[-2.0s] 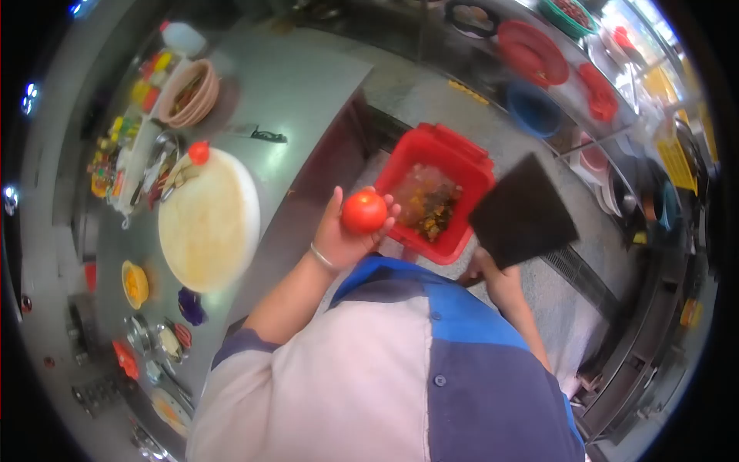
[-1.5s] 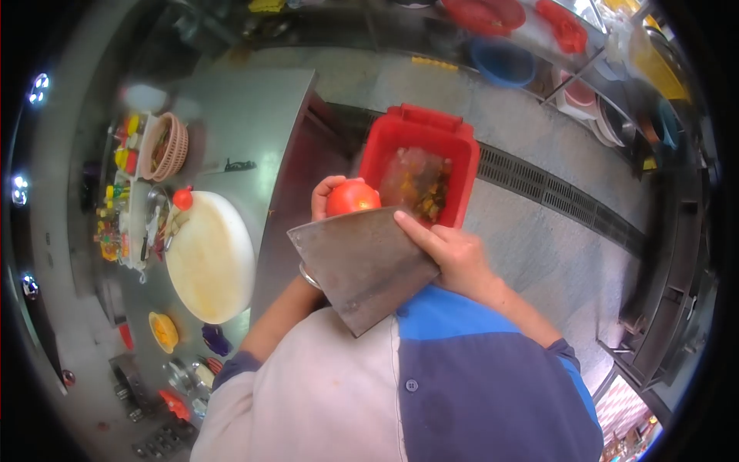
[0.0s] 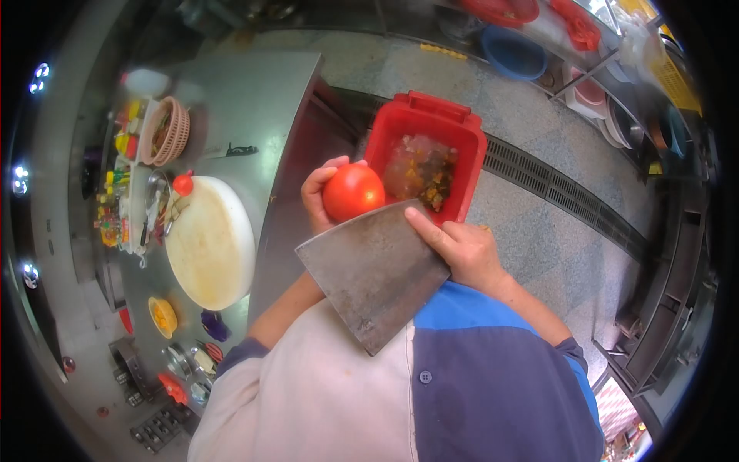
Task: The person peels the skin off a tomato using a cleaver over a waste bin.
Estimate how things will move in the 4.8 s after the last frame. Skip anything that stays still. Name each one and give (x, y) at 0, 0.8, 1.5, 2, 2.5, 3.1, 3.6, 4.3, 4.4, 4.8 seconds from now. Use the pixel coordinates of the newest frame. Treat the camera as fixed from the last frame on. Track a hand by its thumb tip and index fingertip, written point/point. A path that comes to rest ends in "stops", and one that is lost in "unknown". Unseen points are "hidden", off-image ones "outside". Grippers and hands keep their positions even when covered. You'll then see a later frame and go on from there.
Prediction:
red tomato: (353, 193) (361, 201) (364, 204) (341, 185) (306, 173) (313, 168) (330, 185) (338, 190) (335, 187) (340, 184)
broad steel cleaver: (375, 270) (380, 266) (383, 281) (359, 260) (325, 242) (335, 237) (334, 249) (353, 248) (359, 244) (343, 244)
left hand: (380, 218)/(330, 167) (378, 221)/(340, 178) (388, 229)/(343, 186) (367, 215)/(317, 168) (319, 205)/(296, 144) (330, 197)/(303, 146) (337, 210)/(316, 164) (342, 211)/(339, 169) (342, 211)/(340, 167) (345, 206)/(336, 163)
right hand: (437, 248)/(408, 213) (439, 251)/(414, 211) (436, 258)/(409, 225) (420, 251)/(392, 213) (376, 247)/(349, 205) (373, 252)/(356, 204) (393, 259)/(375, 216) (411, 265)/(397, 219) (414, 263)/(400, 218) (404, 262)/(385, 213)

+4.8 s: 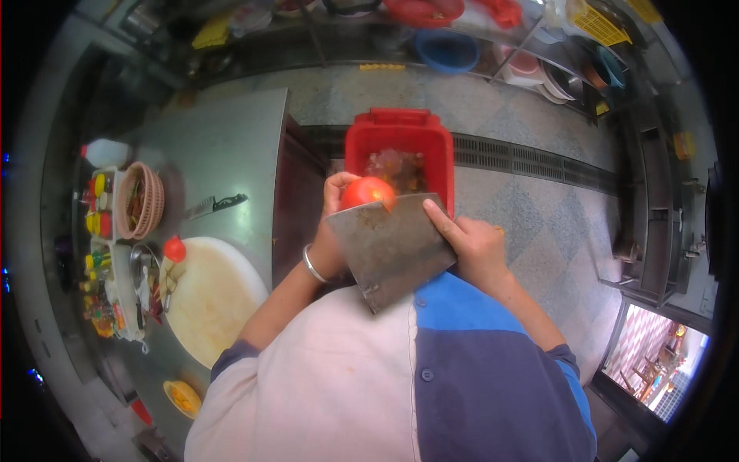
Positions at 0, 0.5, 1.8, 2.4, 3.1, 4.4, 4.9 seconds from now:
red tomato: (368, 194) (357, 188) (368, 181) (370, 170) (371, 188) (354, 191) (370, 169)
broad steel cleaver: (390, 247) (375, 250) (383, 235) (401, 213) (418, 187) (402, 203) (392, 216)
left hand: (380, 212)/(357, 176) (372, 207)/(349, 164) (381, 197)/(368, 164) (393, 208)/(359, 164) (391, 206)/(360, 173) (393, 206)/(364, 162) (390, 208)/(365, 162)
right hand: (447, 246)/(426, 204) (434, 245)/(412, 203) (438, 233)/(421, 189) (444, 232)/(430, 188) (448, 233)/(437, 196) (455, 224)/(435, 184) (451, 225)/(432, 186)

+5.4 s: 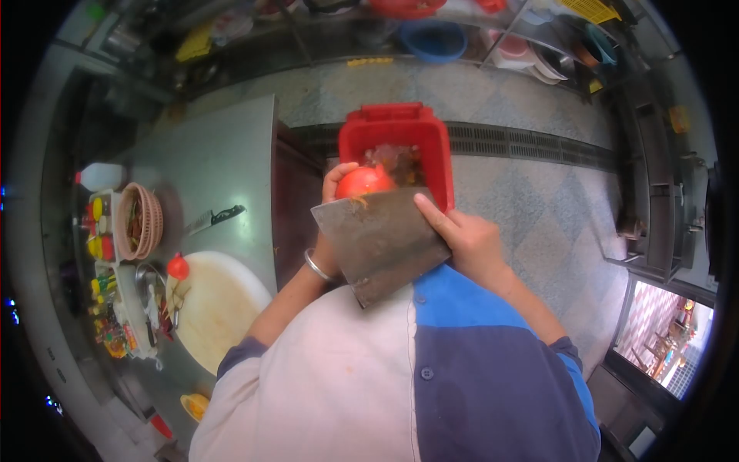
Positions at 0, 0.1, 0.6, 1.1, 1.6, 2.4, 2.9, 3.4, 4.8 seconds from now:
red tomato: (365, 185) (366, 184) (363, 179) (361, 195) (367, 188) (367, 185) (369, 186) (362, 198) (358, 205)
broad steel cleaver: (382, 241) (382, 240) (388, 231) (411, 189) (387, 243) (387, 244) (392, 242) (420, 183) (406, 205)
left hand: (380, 207)/(353, 166) (380, 205)/(353, 165) (373, 199)/(356, 171) (380, 216)/(354, 170) (383, 210)/(356, 173) (388, 221)/(358, 173) (394, 223)/(363, 172) (375, 227)/(352, 168) (383, 216)/(359, 178)
right hand: (441, 241)/(419, 199) (440, 241)/(420, 198) (446, 236)/(421, 193) (451, 226)/(437, 186) (450, 238)/(423, 197) (445, 240)/(422, 198) (448, 243)/(426, 201) (454, 232)/(437, 196) (450, 234)/(432, 195)

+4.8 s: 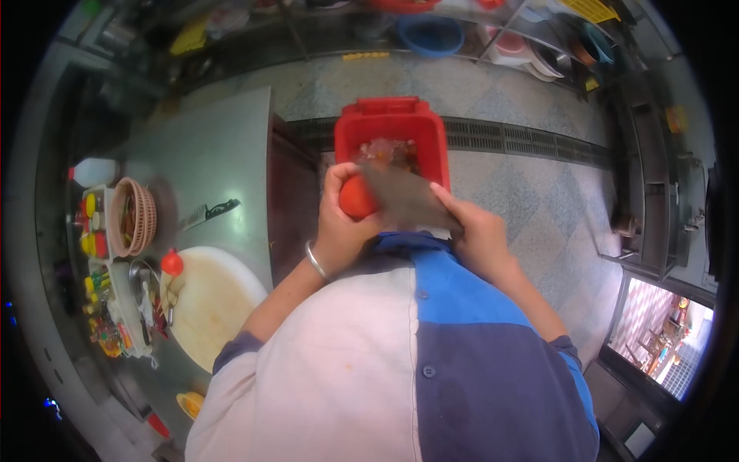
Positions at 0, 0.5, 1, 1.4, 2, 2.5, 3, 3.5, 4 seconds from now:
red tomato: (358, 198) (373, 184) (374, 183) (380, 187) (377, 184) (378, 187) (360, 182) (377, 187) (372, 200)
broad steel cleaver: (406, 198) (388, 241) (388, 238) (384, 246) (389, 240) (386, 244) (405, 220) (385, 245) (410, 187)
left hand: (384, 209)/(359, 170) (385, 203)/(375, 166) (391, 209)/(375, 172) stops
right hand: (450, 227)/(434, 188) (445, 245)/(423, 203) (449, 236)/(426, 199) (452, 246)/(424, 209) (451, 241)/(425, 203) (449, 246)/(424, 207) (451, 236)/(434, 196) (448, 242)/(422, 205) (458, 230)/(441, 191)

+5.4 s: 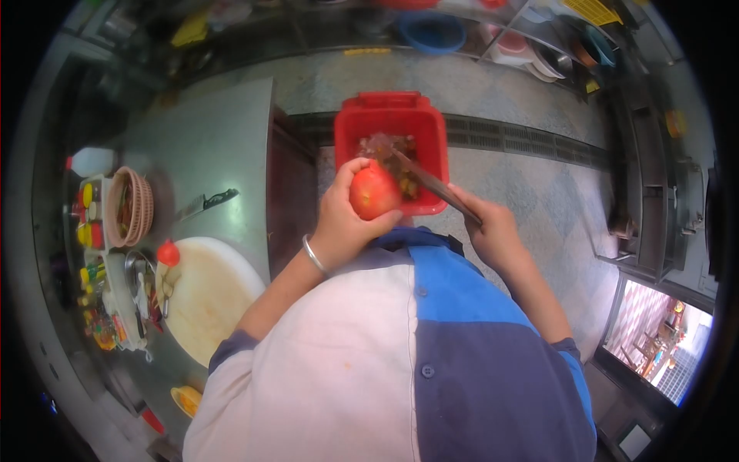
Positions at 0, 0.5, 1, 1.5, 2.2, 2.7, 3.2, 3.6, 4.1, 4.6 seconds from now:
red tomato: (374, 192) (377, 177) (373, 172) (376, 177) (375, 176) (375, 173) (375, 173) (374, 169) (369, 171) (367, 167)
broad steel cleaver: (424, 177) (389, 238) (396, 225) (403, 235) (395, 229) (400, 222) (387, 234) (399, 222) (426, 167) (383, 227)
left hand: (391, 213)/(369, 164) (393, 205)/(370, 156) (395, 203)/(368, 163) (397, 205)/(373, 161) (398, 208)/(373, 167) (396, 210)/(370, 163) (396, 204)/(369, 155) (396, 199)/(367, 156) (368, 185)/(360, 148) (378, 187)/(367, 147)
right hand: (465, 220)/(448, 185) (449, 238)/(427, 199) (452, 236)/(433, 191) (458, 239)/(435, 199) (452, 239)/(434, 193) (455, 234)/(438, 189) (446, 235)/(428, 190) (449, 235)/(432, 189) (458, 217)/(441, 178) (448, 231)/(422, 187)

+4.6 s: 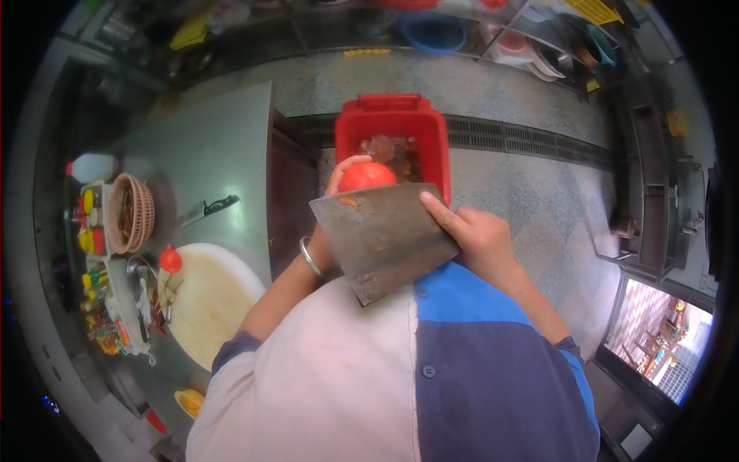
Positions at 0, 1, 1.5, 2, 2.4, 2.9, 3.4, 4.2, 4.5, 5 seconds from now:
red tomato: (367, 178) (372, 184) (372, 181) (367, 181) (358, 189) (372, 179) (377, 188) (382, 196) (389, 193) (403, 182)
broad steel cleaver: (385, 238) (384, 241) (389, 234) (386, 237) (410, 194) (388, 233) (389, 242) (423, 232) (418, 238) (441, 217)
left hand: (379, 199)/(367, 157) (390, 200)/(371, 167) (389, 203)/(371, 171) (387, 198)/(363, 162) (385, 197)/(361, 165) (384, 192)/(371, 164) (379, 207)/(377, 174) (404, 221)/(387, 191) (405, 208)/(380, 180) (430, 203)/(408, 172)
right hand: (449, 240)/(423, 198) (452, 238)/(424, 202) (456, 235)/(428, 202) (445, 242)/(422, 201) (449, 223)/(433, 183) (448, 239)/(424, 199) (450, 242)/(425, 204) (466, 225)/(439, 196) (462, 230)/(437, 197) (484, 211)/(458, 185)

